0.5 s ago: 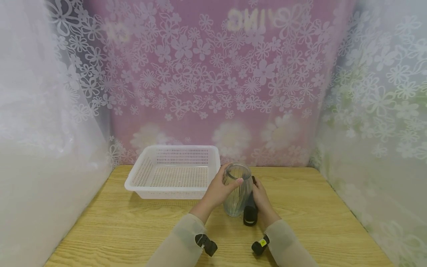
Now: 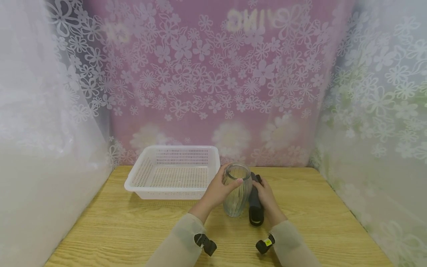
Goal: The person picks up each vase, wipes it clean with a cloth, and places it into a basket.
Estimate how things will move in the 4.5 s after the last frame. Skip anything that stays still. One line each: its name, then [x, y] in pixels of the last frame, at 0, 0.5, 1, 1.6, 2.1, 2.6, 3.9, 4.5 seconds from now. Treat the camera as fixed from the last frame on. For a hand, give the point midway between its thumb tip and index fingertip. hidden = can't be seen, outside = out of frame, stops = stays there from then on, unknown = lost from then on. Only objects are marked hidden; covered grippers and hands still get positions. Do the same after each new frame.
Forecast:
dark gray folded cloth: [256, 201] [261, 195] [266, 190] [268, 188] [272, 187] [271, 187] [266, 183] [261, 181]
right hand: [260, 177] [265, 172] [272, 166] [274, 162] [278, 161] [277, 161] [272, 160] [269, 158]

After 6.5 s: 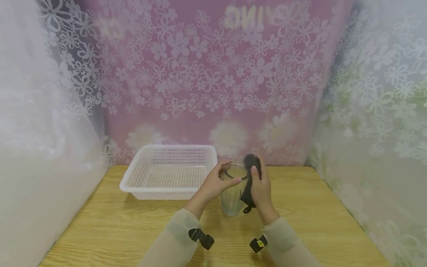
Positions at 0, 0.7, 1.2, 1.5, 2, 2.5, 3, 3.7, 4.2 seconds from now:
dark gray folded cloth: [250, 181] [251, 188] [250, 196] [249, 200] [249, 202] [257, 192] [262, 183] [255, 178] [249, 178]
right hand: [259, 160] [258, 167] [254, 172] [251, 175] [250, 179] [267, 171] [273, 159] [264, 157] [258, 160]

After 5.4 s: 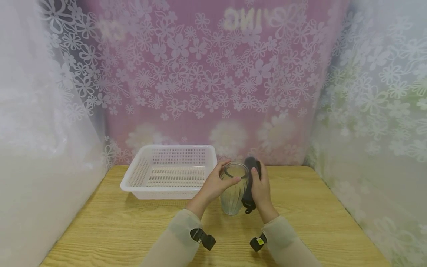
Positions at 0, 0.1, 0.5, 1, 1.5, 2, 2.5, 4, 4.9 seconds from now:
dark gray folded cloth: [250, 183] [250, 184] [250, 188] [249, 194] [249, 199] [248, 202] [252, 199] [259, 180] [247, 176]
right hand: [260, 163] [259, 164] [258, 166] [255, 170] [251, 174] [252, 175] [257, 176] [269, 156] [256, 159]

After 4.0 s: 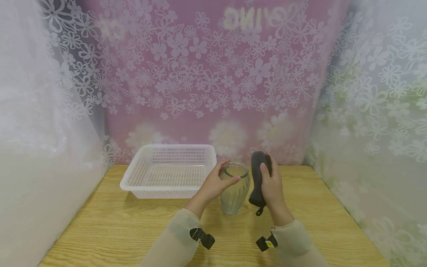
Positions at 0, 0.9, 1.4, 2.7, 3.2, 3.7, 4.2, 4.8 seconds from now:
dark gray folded cloth: [258, 179] [247, 176] [245, 176] [250, 184] [249, 192] [248, 197] [247, 200] [253, 192]
right hand: [268, 156] [255, 158] [254, 157] [260, 162] [259, 170] [257, 175] [257, 176] [266, 172]

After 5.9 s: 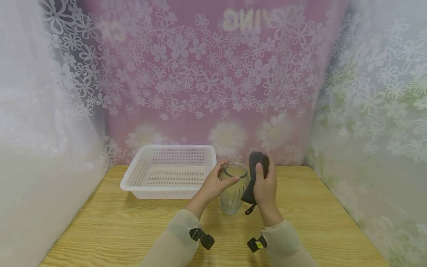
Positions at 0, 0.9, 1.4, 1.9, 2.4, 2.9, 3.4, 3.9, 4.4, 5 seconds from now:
dark gray folded cloth: [254, 178] [245, 177] [247, 177] [248, 181] [249, 187] [248, 194] [247, 200] [246, 202] [249, 201] [254, 192]
right hand: [266, 157] [255, 157] [257, 157] [260, 158] [260, 164] [257, 172] [253, 175] [251, 177] [256, 177] [266, 169]

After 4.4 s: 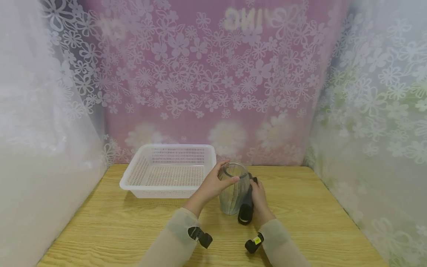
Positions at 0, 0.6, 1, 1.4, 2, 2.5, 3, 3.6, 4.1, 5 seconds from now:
dark gray folded cloth: [248, 202] [254, 192] [255, 189] [257, 187] [258, 185] [258, 182] [252, 178] [245, 179] [243, 179] [247, 188]
right hand: [256, 178] [266, 169] [267, 166] [270, 163] [270, 160] [270, 158] [266, 158] [255, 160] [252, 160] [256, 166]

